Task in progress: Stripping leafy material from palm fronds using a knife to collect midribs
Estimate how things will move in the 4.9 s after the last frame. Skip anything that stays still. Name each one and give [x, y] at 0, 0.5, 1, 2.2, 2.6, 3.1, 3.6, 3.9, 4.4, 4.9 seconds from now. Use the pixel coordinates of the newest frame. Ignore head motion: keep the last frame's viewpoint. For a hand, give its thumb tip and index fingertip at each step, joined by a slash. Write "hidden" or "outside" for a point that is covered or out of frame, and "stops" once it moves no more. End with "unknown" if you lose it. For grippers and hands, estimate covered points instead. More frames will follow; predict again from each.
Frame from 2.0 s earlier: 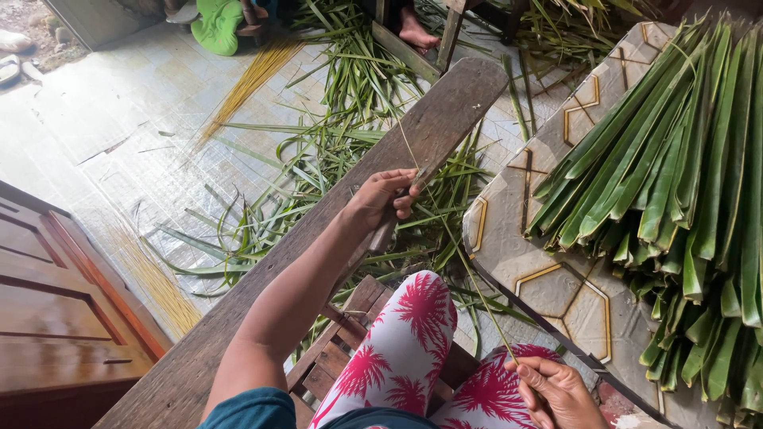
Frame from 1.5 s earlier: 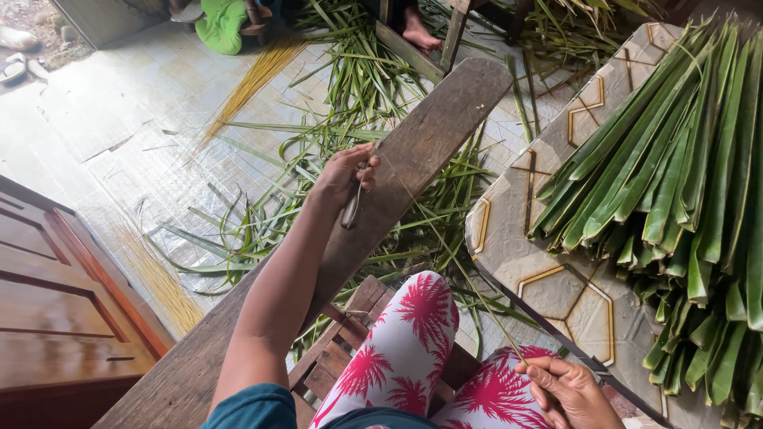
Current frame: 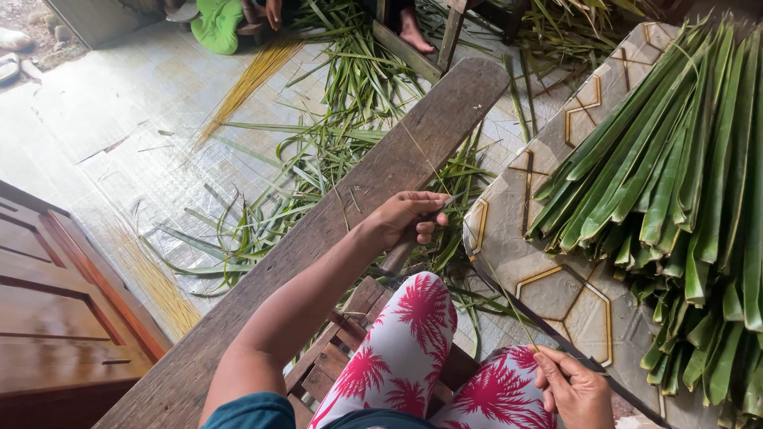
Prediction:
small wooden-handled knife: [411, 235] [399, 221] [344, 187] [406, 228] [390, 211] [334, 179] [406, 233] [406, 233] [404, 231] [380, 211]
thin palm midrib: [463, 232] [456, 233] [440, 240] [464, 226] [457, 230] [448, 237] [476, 223] [470, 228] [468, 224] [455, 229]
left hand: [441, 203]/[448, 202] [422, 186]/[431, 182] [355, 147]/[364, 140] [436, 197]/[447, 191] [406, 176]/[418, 170] [339, 141]/[343, 129] [439, 202]/[456, 193] [440, 200]/[455, 192] [438, 200]/[453, 193] [409, 173]/[421, 169]
right hand: [538, 357]/[530, 344] [535, 360]/[526, 346] [533, 364]/[524, 351] [557, 352]/[557, 336] [550, 354]/[551, 338] [542, 356]/[532, 345] [543, 359]/[528, 360] [541, 362]/[527, 364] [546, 361]/[531, 363] [547, 362]/[535, 366]

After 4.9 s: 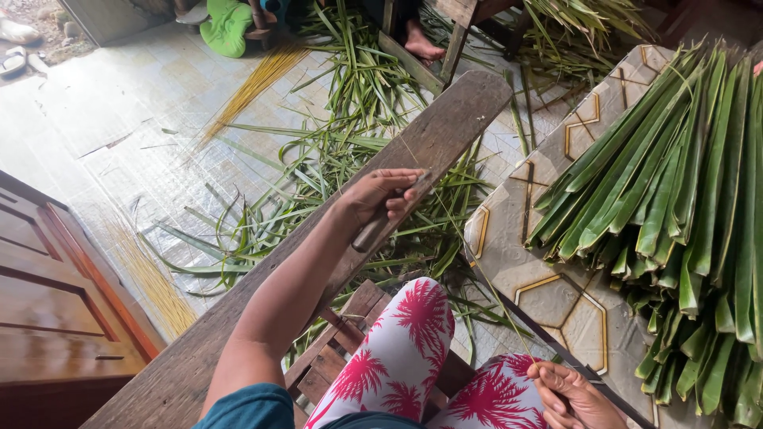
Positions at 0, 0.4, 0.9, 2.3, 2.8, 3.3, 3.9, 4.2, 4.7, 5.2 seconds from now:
small wooden-handled knife: [383, 217] [350, 197] [330, 188] [410, 238] [409, 236] [382, 212] [337, 190] [328, 185] [350, 196] [355, 194]
thin palm midrib: [455, 237] [448, 246] [456, 249] [471, 234] [471, 234] [458, 239] [445, 249] [442, 250] [455, 243] [449, 244]
left hand: [412, 181]/[424, 177] [375, 160]/[385, 152] [347, 147]/[358, 137] [445, 205]/[455, 201] [442, 201]/[451, 198] [408, 173]/[419, 169] [356, 147]/[362, 141] [342, 141]/[350, 133] [371, 155]/[381, 149] [374, 155]/[386, 142]
right hand: [542, 373]/[530, 376] [540, 375]/[528, 377] [539, 376]/[528, 381] [545, 368]/[534, 375] [545, 370]/[534, 378] [542, 373]/[534, 384] [535, 375]/[530, 388] [534, 377]/[531, 393] [539, 371]/[531, 386] [537, 373]/[530, 387]

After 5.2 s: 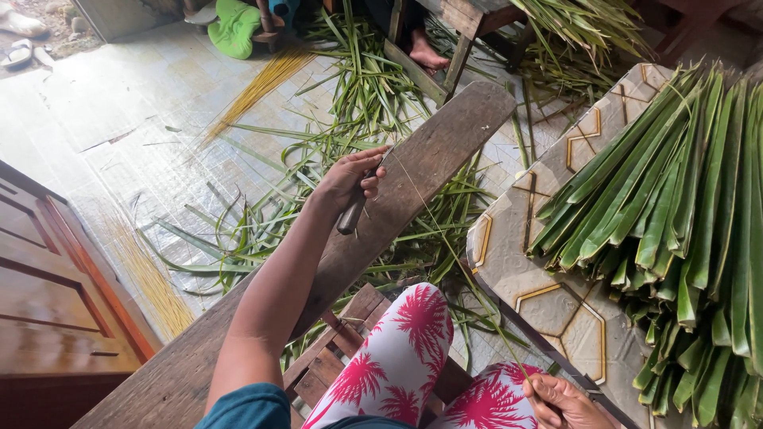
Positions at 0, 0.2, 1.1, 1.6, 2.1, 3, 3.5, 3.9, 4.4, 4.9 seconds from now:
small wooden-handled knife: [359, 198] [361, 200] [341, 193] [343, 192] [356, 201] [387, 217] [370, 210] [375, 209] [383, 216] [380, 213]
thin palm midrib: [451, 250] [452, 250] [447, 259] [462, 256] [458, 259] [468, 238] [429, 209] [429, 208] [410, 204] [420, 193]
left hand: [380, 160]/[392, 147] [384, 162]/[387, 161] [356, 151]/[367, 141] [355, 146]/[363, 156] [379, 162]/[381, 163] [401, 189]/[413, 181] [381, 169]/[389, 159] [388, 170]/[394, 164] [396, 179]/[405, 173] [395, 178]/[405, 170]
right hand: [534, 381]/[527, 395] [534, 381]/[528, 394] [531, 384]/[524, 398] [533, 381]/[521, 383] [529, 379]/[516, 381] [484, 268]/[478, 264] [432, 215]/[432, 216] [435, 220]/[436, 225] [418, 218]/[420, 225] [423, 202]/[427, 218]

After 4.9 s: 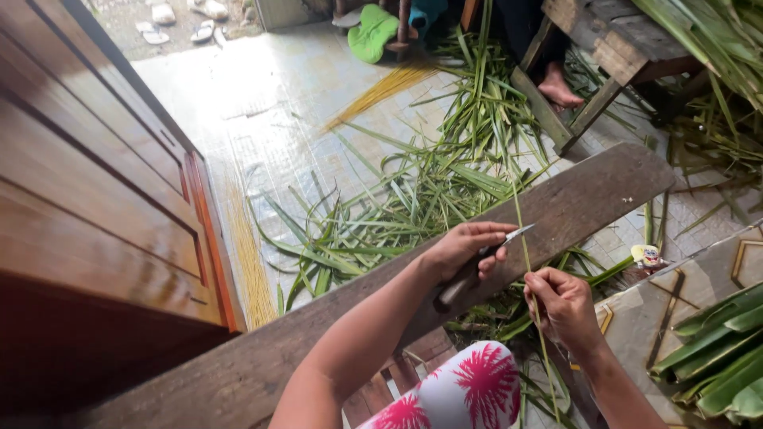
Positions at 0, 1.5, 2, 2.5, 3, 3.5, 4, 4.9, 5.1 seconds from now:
small wooden-handled knife: [475, 268] [487, 259] [471, 240] [446, 221] [464, 237] [479, 254] [456, 222] [508, 271] [509, 273]
thin palm midrib: [527, 262] [539, 262] [528, 260] [516, 270] [544, 257] [541, 258] [527, 261] [553, 254] [553, 255]
left hand: [502, 237]/[516, 231] [523, 243]/[529, 241] [506, 220]/[509, 218] [467, 192]/[473, 190] [497, 213]/[504, 204] [516, 235]/[525, 229] [484, 193]/[491, 185] [541, 244]/[547, 235] [542, 247]/[549, 239]
right hand: [529, 275]/[528, 293] [541, 268]/[534, 275] [531, 272]/[526, 280] [520, 281]/[516, 292] [544, 265]/[541, 273] [540, 267]/[540, 270] [530, 272]/[528, 275] [552, 262]/[547, 268] [553, 262]/[548, 268]

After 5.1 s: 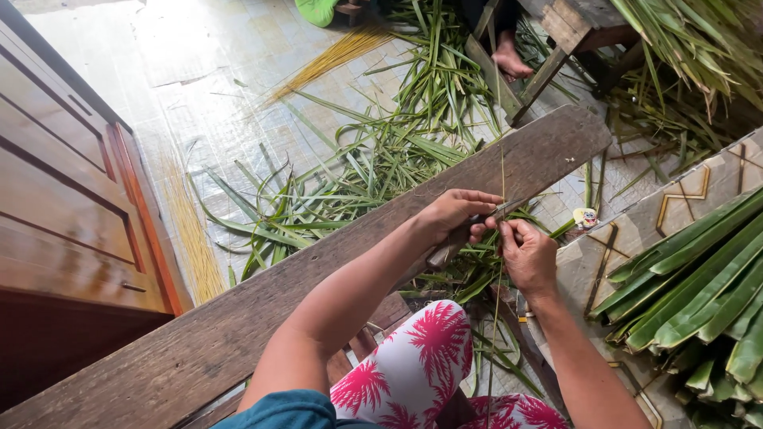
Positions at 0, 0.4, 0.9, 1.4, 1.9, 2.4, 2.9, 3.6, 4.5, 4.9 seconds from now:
small wooden-handled knife: [463, 235] [458, 231] [430, 195] [425, 197] [411, 191] [451, 221] [403, 181] [459, 229] [420, 194] [412, 190]
thin palm midrib: [503, 214] [498, 216] [480, 223] [474, 227] [488, 222] [498, 216] [471, 228] [504, 215] [480, 223] [482, 221]
left hand: [493, 207]/[500, 199] [486, 199]/[492, 192] [454, 165]/[460, 158] [448, 162]/[453, 157] [434, 155]/[438, 147] [483, 201]/[491, 195] [423, 143]/[427, 137] [490, 209]/[499, 202] [443, 163]/[448, 155] [432, 147]/[438, 141]
right hand: [503, 221]/[499, 228] [497, 226]/[491, 231] [482, 235]/[477, 241] [477, 241]/[472, 249] [487, 233]/[482, 243] [498, 226]/[495, 230] [477, 242]/[474, 252] [504, 227]/[507, 232] [481, 239]/[485, 244] [485, 233]/[479, 242]

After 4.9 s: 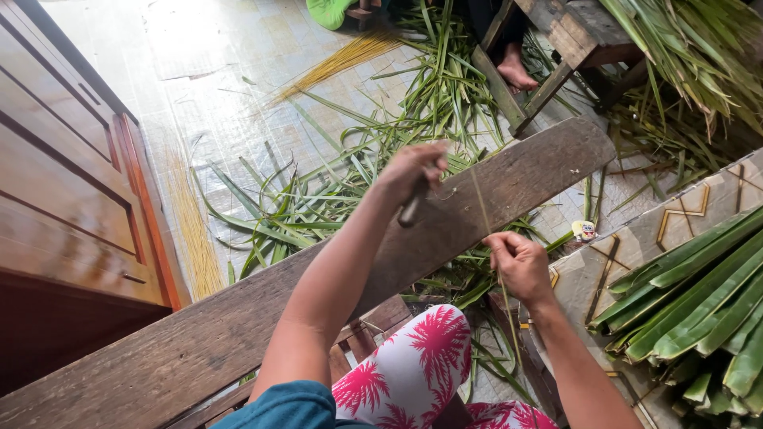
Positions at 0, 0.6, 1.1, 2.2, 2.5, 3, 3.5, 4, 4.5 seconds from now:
small wooden-handled knife: [418, 193] [454, 229] [420, 195] [455, 231] [444, 217] [406, 166] [464, 234] [445, 216] [402, 176]
thin palm midrib: [488, 226] [503, 222] [486, 225] [507, 220] [503, 219] [487, 227] [512, 216] [499, 217] [483, 226]
left hand: [441, 152]/[446, 146] [487, 205]/[492, 201] [450, 164]/[456, 159] [491, 206]/[498, 201] [482, 190]/[488, 185] [415, 126]/[418, 116] [499, 211]/[507, 206] [482, 193]/[488, 187] [422, 132]/[426, 125]
right hand: [490, 239]/[483, 247] [503, 228]/[496, 235] [490, 236]/[485, 242] [513, 225]/[501, 234] [511, 228]/[500, 238] [498, 237]/[491, 250] [521, 222]/[507, 231] [504, 227]/[493, 234] [489, 237]/[481, 248]

